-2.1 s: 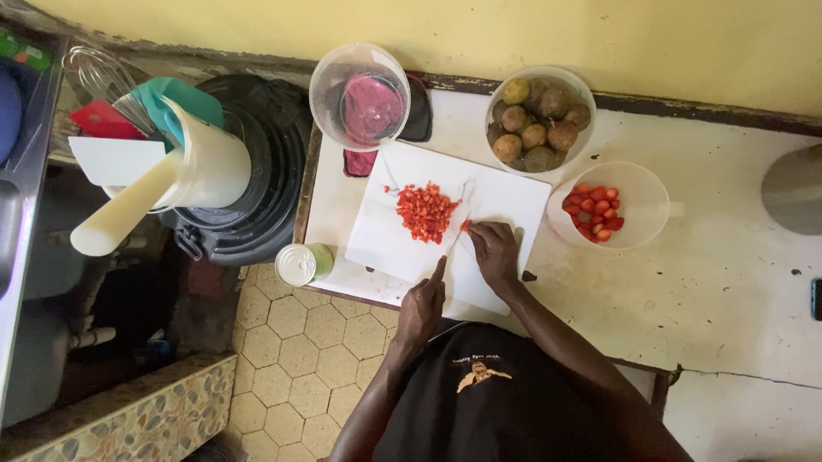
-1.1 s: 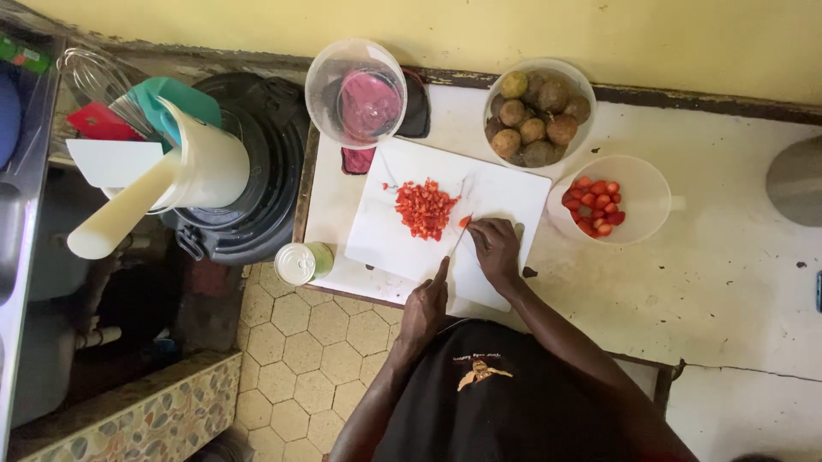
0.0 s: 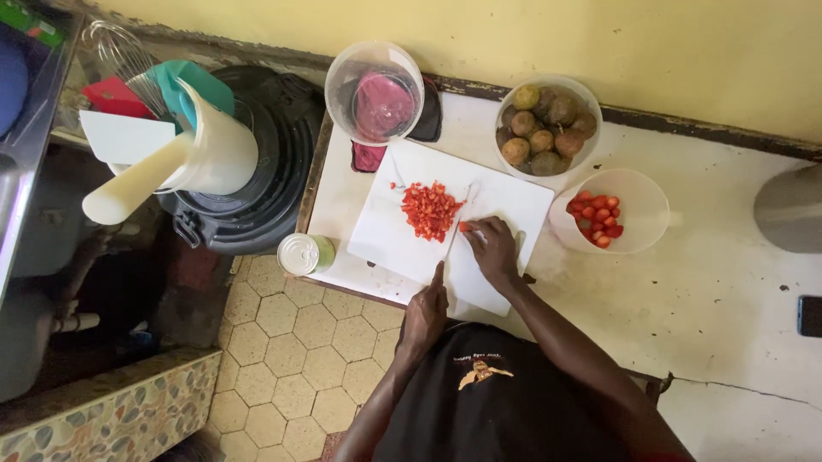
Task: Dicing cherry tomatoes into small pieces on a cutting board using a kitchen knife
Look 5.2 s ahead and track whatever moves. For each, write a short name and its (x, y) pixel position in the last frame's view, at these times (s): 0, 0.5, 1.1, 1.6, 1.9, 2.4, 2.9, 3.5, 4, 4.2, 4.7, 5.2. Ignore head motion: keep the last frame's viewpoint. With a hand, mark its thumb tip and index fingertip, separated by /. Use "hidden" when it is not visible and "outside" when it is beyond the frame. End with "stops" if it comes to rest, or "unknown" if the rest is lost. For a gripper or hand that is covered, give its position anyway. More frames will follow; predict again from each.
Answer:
kitchen knife: (446, 253) (448, 250) (451, 253) (451, 250) (453, 249) (449, 252) (450, 259) (453, 256) (454, 253) (430, 244) (448, 239) (422, 228)
left hand: (441, 291)/(441, 263) (443, 287)/(444, 258) (444, 290)/(446, 259) (446, 287)/(448, 258) (447, 285)/(449, 255) (444, 290)/(446, 260) (441, 295)/(445, 267) (446, 292)/(450, 262) (443, 290)/(450, 259) (432, 281)/(435, 284) (442, 275)/(440, 246) (424, 270)/(413, 242)
right hand: (460, 230)/(462, 223) (462, 230)/(465, 223) (462, 229)/(466, 222) (466, 231)/(468, 225) (465, 229)/(467, 224) (469, 228)/(471, 225) (468, 228)/(469, 225) (471, 229)/(471, 228) (490, 225)/(489, 219) (490, 252)/(489, 246) (601, 208)/(590, 205) (579, 208)/(574, 196)

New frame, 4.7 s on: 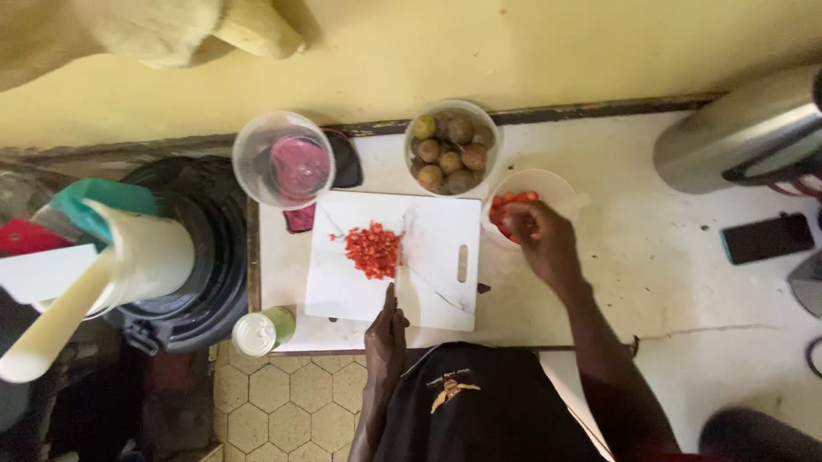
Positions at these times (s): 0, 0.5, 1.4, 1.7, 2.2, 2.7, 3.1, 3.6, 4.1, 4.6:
kitchen knife: (393, 277) (363, 276) (384, 286) (378, 285) (384, 288) (393, 282) (392, 286) (403, 286) (406, 284) (408, 275)
left hand: (396, 314)/(388, 287) (375, 317)/(359, 292) (390, 324)/(381, 295) (385, 322)/(377, 295) (391, 326)/(382, 299) (397, 314)/(390, 291) (398, 313)/(391, 295) (406, 318)/(400, 296) (411, 318)/(406, 294) (412, 309)/(407, 283)
right hand: (510, 216)/(504, 213) (500, 215)/(494, 205) (507, 205)/(511, 216) (507, 196)/(514, 198) (511, 214)/(527, 195) (436, 294)/(442, 284) (409, 263)/(409, 257) (414, 266)/(411, 256) (414, 260)/(413, 253) (413, 260)/(412, 256)

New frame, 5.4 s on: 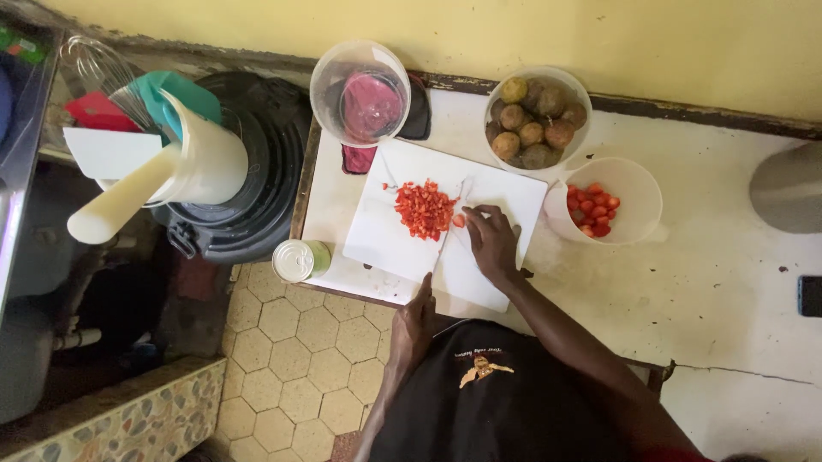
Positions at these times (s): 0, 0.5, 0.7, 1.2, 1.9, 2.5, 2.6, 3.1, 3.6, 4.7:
left hand: (430, 303)/(430, 275) (433, 289)/(432, 263) (435, 292)/(434, 266) (436, 292)/(437, 267) (440, 291)/(441, 266) (437, 292)/(438, 267) (439, 289)/(441, 264) (434, 302)/(435, 277) (429, 298)/(428, 270) (438, 291)/(441, 266)
right hand: (468, 221)/(462, 212) (456, 233)/(456, 228) (464, 243)/(459, 240) (457, 236)/(456, 229) (457, 233)/(455, 229) (457, 234)/(456, 232) (458, 234)/(457, 232) (459, 233)/(457, 230) (471, 223)/(463, 208) (460, 231)/(460, 215)

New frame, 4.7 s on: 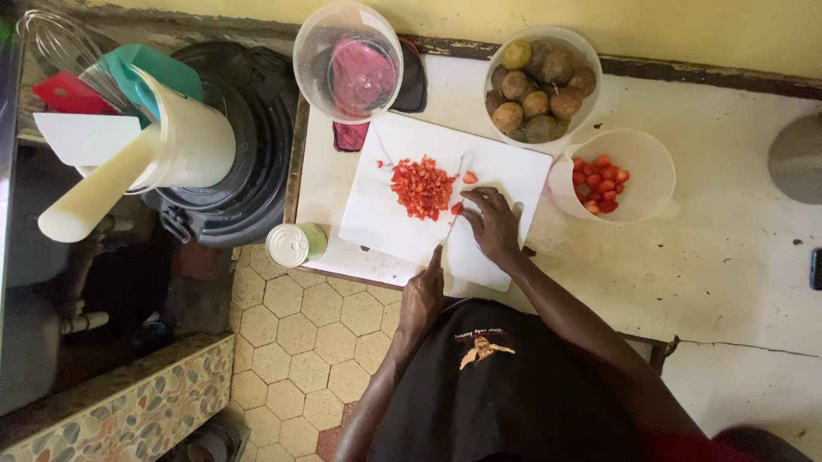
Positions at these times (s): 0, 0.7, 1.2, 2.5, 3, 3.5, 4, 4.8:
left hand: (439, 273)/(441, 247) (429, 283)/(427, 257) (435, 275)/(434, 249) (434, 277)/(433, 250) (442, 262)/(441, 235) (432, 281)/(432, 254) (435, 272)/(436, 245) (434, 280)/(434, 253)

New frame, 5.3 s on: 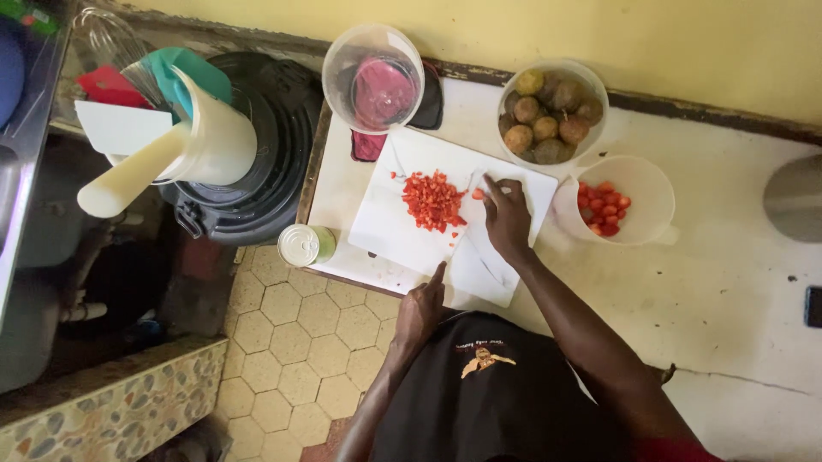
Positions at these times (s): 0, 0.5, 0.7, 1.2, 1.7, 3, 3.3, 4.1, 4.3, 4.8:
kitchen knife: (450, 255) (441, 242) (450, 242) (449, 244) (439, 250) (462, 245) (457, 253) (462, 246) (466, 244) (446, 261)
cherry tomato half: (478, 194) (479, 218) (477, 219) (469, 217) (477, 220) stops
left hand: (441, 289)/(445, 263) (436, 275)/(437, 251) (443, 276)/(446, 253) (438, 279)/(443, 254) (434, 286)/(435, 260) (451, 279)/(455, 253) (446, 285)/(451, 260) (450, 283)/(456, 255) (451, 284)/(459, 253) (438, 296)/(441, 271)
right hand: (486, 199)/(484, 176) (484, 219)/(476, 215) (481, 223)/(476, 213) (480, 227)/(464, 214) (478, 226)/(483, 208) (479, 223)/(479, 219) (477, 224)/(479, 218) (481, 222)/(482, 221) (481, 224)/(483, 222) (488, 225)/(477, 210)

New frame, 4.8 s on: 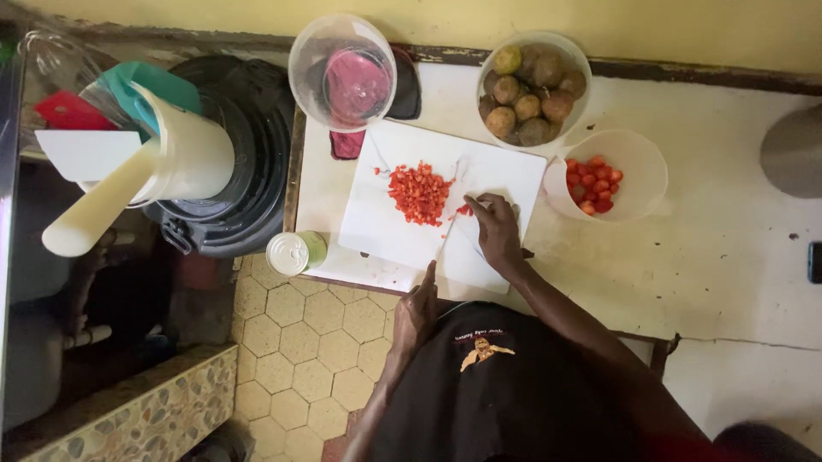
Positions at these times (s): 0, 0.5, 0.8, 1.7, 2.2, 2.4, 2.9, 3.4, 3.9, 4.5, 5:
kitchen knife: (438, 253) (441, 243) (444, 243) (448, 239) (438, 247) (448, 244) (450, 238) (449, 245) (447, 247) (426, 236) (426, 235)
left hand: (433, 290)/(434, 264) (436, 280)/(437, 253) (437, 280)/(439, 253) (440, 276)/(441, 249) (433, 282)/(434, 256) (441, 280)/(443, 253) (443, 273)/(445, 246) (442, 281)/(444, 253) (438, 282)/(441, 255) (425, 272)/(425, 246) (429, 267)/(424, 242)
right hand: (477, 212)/(464, 198) (459, 217)/(463, 210) (460, 217)/(464, 207) (459, 216)/(462, 209) (462, 217)/(466, 209) (462, 217)/(466, 211) (462, 216)/(465, 212) (467, 216)/(469, 214) (471, 216)/(469, 214) (494, 207)/(486, 198) (489, 206)/(483, 197)

